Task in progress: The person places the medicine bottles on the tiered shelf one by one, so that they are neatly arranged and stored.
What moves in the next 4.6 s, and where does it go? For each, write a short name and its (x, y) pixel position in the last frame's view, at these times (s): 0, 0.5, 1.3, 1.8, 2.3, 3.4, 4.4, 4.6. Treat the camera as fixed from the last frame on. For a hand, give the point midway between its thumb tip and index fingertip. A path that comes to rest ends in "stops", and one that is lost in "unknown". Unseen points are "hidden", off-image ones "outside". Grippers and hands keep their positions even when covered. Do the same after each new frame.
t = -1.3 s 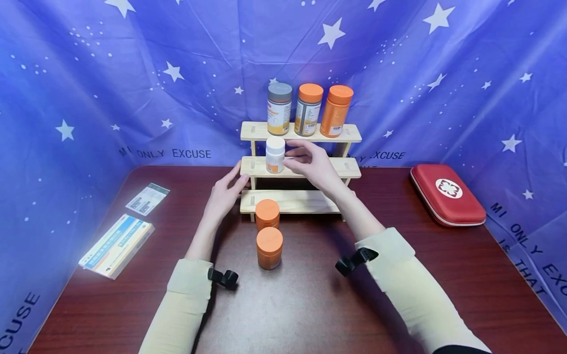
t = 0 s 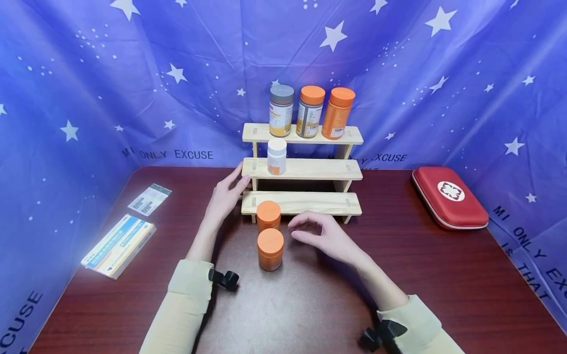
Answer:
orange medicine bottle: (270, 249) (270, 249) (270, 249) (271, 251) (272, 257) (315, 218) (326, 155) (319, 143)
right hand: (294, 232) (283, 247) (271, 248) (271, 250) (271, 256) (320, 214) (330, 144) (323, 133)

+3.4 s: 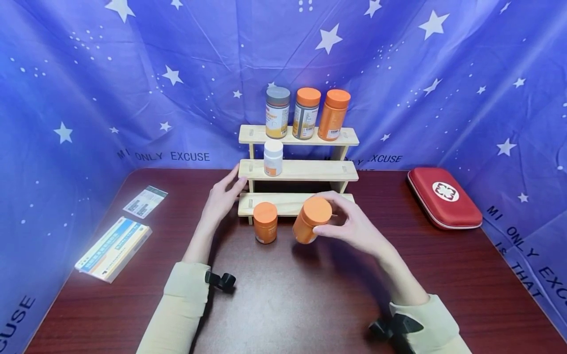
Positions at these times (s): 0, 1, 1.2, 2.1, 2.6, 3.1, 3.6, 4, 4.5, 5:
orange medicine bottle: (312, 219) (322, 156) (316, 145) (304, 152) stops
right hand: (317, 215) (326, 145) (319, 134) (306, 140) (307, 141) (306, 142) (307, 142) (312, 145) (332, 166) (318, 192)

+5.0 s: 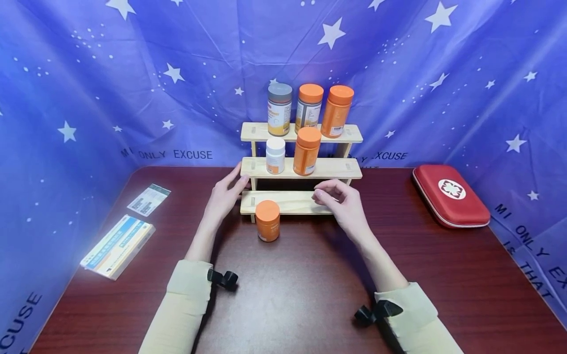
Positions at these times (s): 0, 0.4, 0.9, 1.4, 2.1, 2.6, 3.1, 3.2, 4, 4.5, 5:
orange medicine bottle: (268, 220) (268, 220) (268, 220) (268, 220) (268, 221) (270, 221) (299, 229) (303, 229) (338, 207) (345, 165) (341, 149)
right hand: (321, 191) (306, 196) (274, 200) (270, 212) (267, 216) (270, 216) (299, 223) (303, 223) (342, 198) (350, 155) (346, 136)

